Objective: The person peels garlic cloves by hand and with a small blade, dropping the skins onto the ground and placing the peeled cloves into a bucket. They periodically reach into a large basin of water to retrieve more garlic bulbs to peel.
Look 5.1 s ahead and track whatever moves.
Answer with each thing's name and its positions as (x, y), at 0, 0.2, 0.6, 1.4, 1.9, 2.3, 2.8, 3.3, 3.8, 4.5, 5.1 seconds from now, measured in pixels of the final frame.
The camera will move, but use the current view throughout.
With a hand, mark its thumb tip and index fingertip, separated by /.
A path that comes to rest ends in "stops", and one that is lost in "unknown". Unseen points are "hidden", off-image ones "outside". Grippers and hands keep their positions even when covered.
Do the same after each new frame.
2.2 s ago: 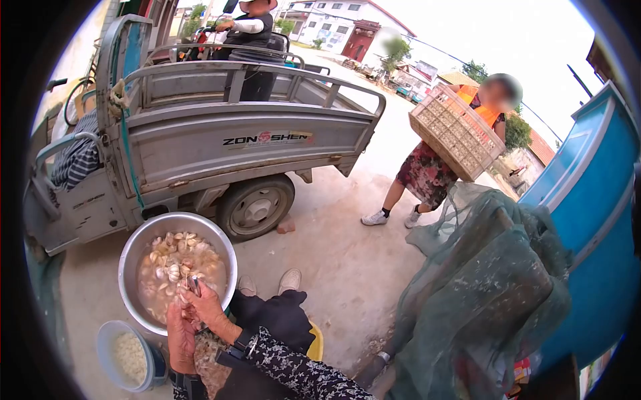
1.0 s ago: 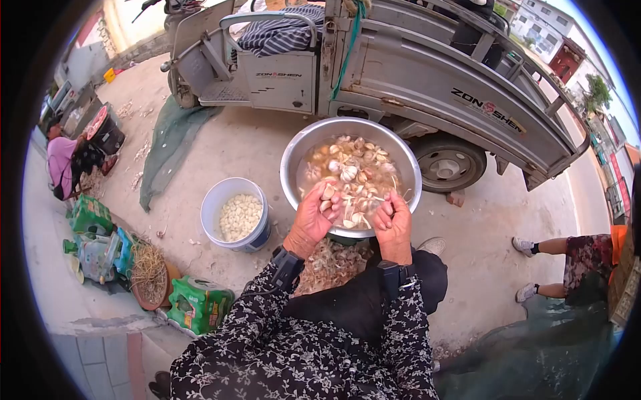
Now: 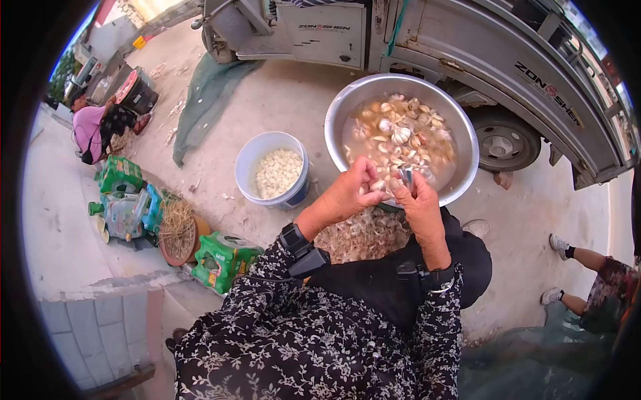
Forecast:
small metal peeling blade: (407, 178) (401, 177) (415, 178) (396, 186) (385, 193) (403, 199) (436, 189) (411, 187) (392, 194) (387, 198) (385, 199)
handful of garlic cloves: (375, 185) (383, 190) (387, 190) (382, 184) (385, 188) (388, 191) (391, 195) (382, 184) (379, 185) (370, 190) (365, 189)
left hand: (385, 192)/(374, 176) (387, 199)/(380, 184) (390, 195)/(383, 183) (384, 177)/(382, 176) (377, 189)/(382, 185) (381, 191)/(390, 193) (390, 174)/(398, 182) (386, 174)/(383, 170) (385, 185)/(385, 179) (376, 183)/(375, 184) (368, 173)/(380, 182)
right hand: (395, 181)/(396, 184) (389, 184)/(388, 181) (406, 182)/(400, 183) (384, 191)/(395, 183) (380, 204)/(394, 193) (389, 210)/(399, 199) (428, 185)/(431, 183) (401, 192)/(404, 192) (394, 198)/(398, 200) (388, 206)/(390, 205) (388, 206)/(390, 206)

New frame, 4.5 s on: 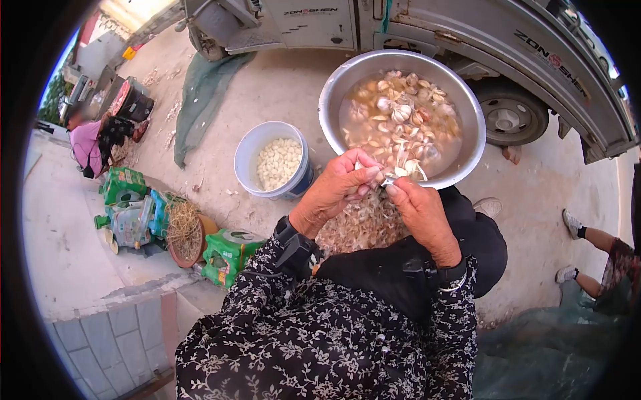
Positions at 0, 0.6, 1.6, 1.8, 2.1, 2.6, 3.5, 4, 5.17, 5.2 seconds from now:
small metal peeling blade: (389, 181) (387, 182) (388, 183) (382, 186) (379, 177) (384, 182) (369, 208) (370, 183) (372, 192) (372, 192)
handful of garlic cloves: (370, 174) (364, 173) (361, 174) (351, 170) (358, 172) (362, 181) (283, 164) (347, 184) stops
left hand: (375, 166)/(374, 167) (366, 156)/(381, 164) (361, 170)/(369, 163) (354, 162)/(362, 157) (364, 173)/(361, 161) (358, 173)/(371, 172) (280, 141)/(288, 146) (351, 169)/(355, 174) stops
right hand: (391, 190)/(393, 188) (391, 190)/(393, 190) (395, 191)/(398, 192) (393, 196)/(398, 196) (386, 183)/(393, 182) (388, 190)/(384, 188) (371, 213)/(381, 213) (373, 195)/(380, 188) (376, 196)/(380, 201) (377, 198)/(381, 202)

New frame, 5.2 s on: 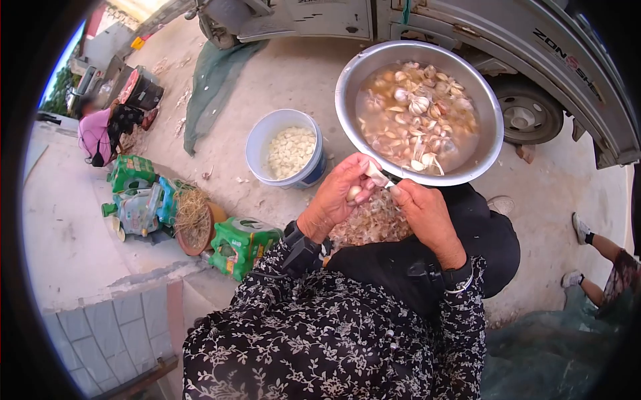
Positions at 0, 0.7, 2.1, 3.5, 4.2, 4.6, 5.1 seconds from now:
left hand: (366, 160)/(375, 167) (374, 185)/(382, 174) (374, 172)/(381, 173) (366, 167)/(363, 164) (368, 166)/(369, 169) (380, 176)/(384, 167) (359, 163)/(373, 170)

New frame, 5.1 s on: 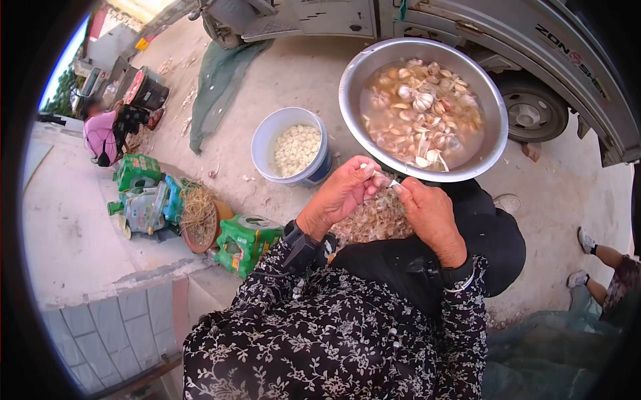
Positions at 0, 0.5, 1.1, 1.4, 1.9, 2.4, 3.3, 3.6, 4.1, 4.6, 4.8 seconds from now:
small metal peeling blade: (394, 184) (388, 183) (390, 184) (387, 186) (394, 186) (392, 182) (387, 188) (384, 195) (385, 206) (398, 208) (423, 186)
handful of garlic cloves: (374, 174) (374, 177) (374, 180) (376, 184) (374, 185) (369, 173) (374, 183) (327, 153) hidden hidden hidden
pale garlic cloves: hidden hidden hidden hidden hidden (427, 159) (427, 159) (427, 159) (427, 159) (429, 141) (429, 134)
left hand: (363, 158)/(376, 166) (373, 186)/(387, 167) (373, 192)/(378, 170) (373, 188)/(380, 174) (369, 196)/(381, 182) (369, 176)/(374, 166) (372, 180)/(378, 174) (327, 150)/(334, 137) (392, 117)/(393, 113) (413, 162)/(419, 159) (425, 135)/(428, 134)
right hand: (401, 191)/(406, 192) (392, 192)/(400, 190) (392, 191)/(401, 191) (390, 193)/(400, 193) (399, 192)/(405, 195) (394, 190)/(404, 190) (395, 193)/(401, 195) (389, 202)/(395, 204) (390, 217)/(398, 209) (403, 217)/(412, 211) (420, 198)/(432, 196)

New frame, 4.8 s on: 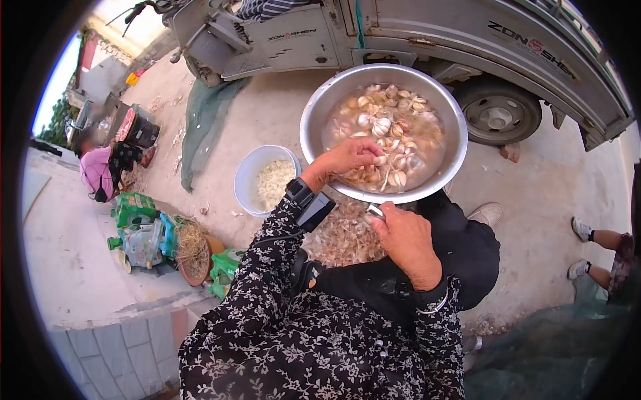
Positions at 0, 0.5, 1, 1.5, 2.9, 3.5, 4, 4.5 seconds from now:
small metal peeling blade: (375, 210) (384, 184) (363, 187) (359, 194) (354, 196) (359, 197) (350, 221) (358, 212)
pale garlic cloves: (380, 159) (352, 169) (348, 179) (349, 186) (339, 191) (341, 197) (339, 212) (349, 215)
left hand: (377, 160)/(382, 159) (351, 158)/(353, 164) (349, 169)/(349, 170) (349, 173)/(350, 177) (340, 186)/(343, 182) (336, 188)/(345, 188) (333, 188)/(343, 193) (348, 209)/(355, 204)
right hand: (373, 222)/(386, 218) (382, 190)/(391, 194) (365, 193)/(371, 192) (365, 198)/(370, 196) (354, 204)/(362, 200) (362, 206)/(369, 204) (355, 225)/(362, 225) (366, 221)/(370, 217)

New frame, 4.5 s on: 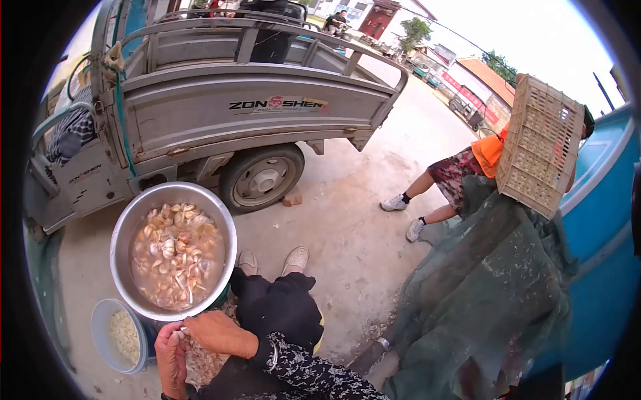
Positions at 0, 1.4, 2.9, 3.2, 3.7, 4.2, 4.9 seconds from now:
small metal peeling blade: (184, 329) (175, 322) (181, 329) (179, 327) (173, 323) (178, 325) (196, 353)
pale garlic cloves: (178, 335) (166, 323) (170, 332) (154, 325) (164, 327) (168, 326) hidden
left hand: (176, 331)/(179, 324) (160, 319)/(167, 316) (174, 341)/(171, 323) (152, 327)/(154, 314) (165, 328)/(161, 318) (164, 329)/(169, 318) (120, 308)/(114, 300)
right hand: (193, 333)/(195, 328) (181, 328)/(185, 322) (187, 332)/(190, 327) (188, 329)/(194, 326) (181, 328)/(182, 321) (184, 328)/(185, 325) (203, 356)/(204, 348)

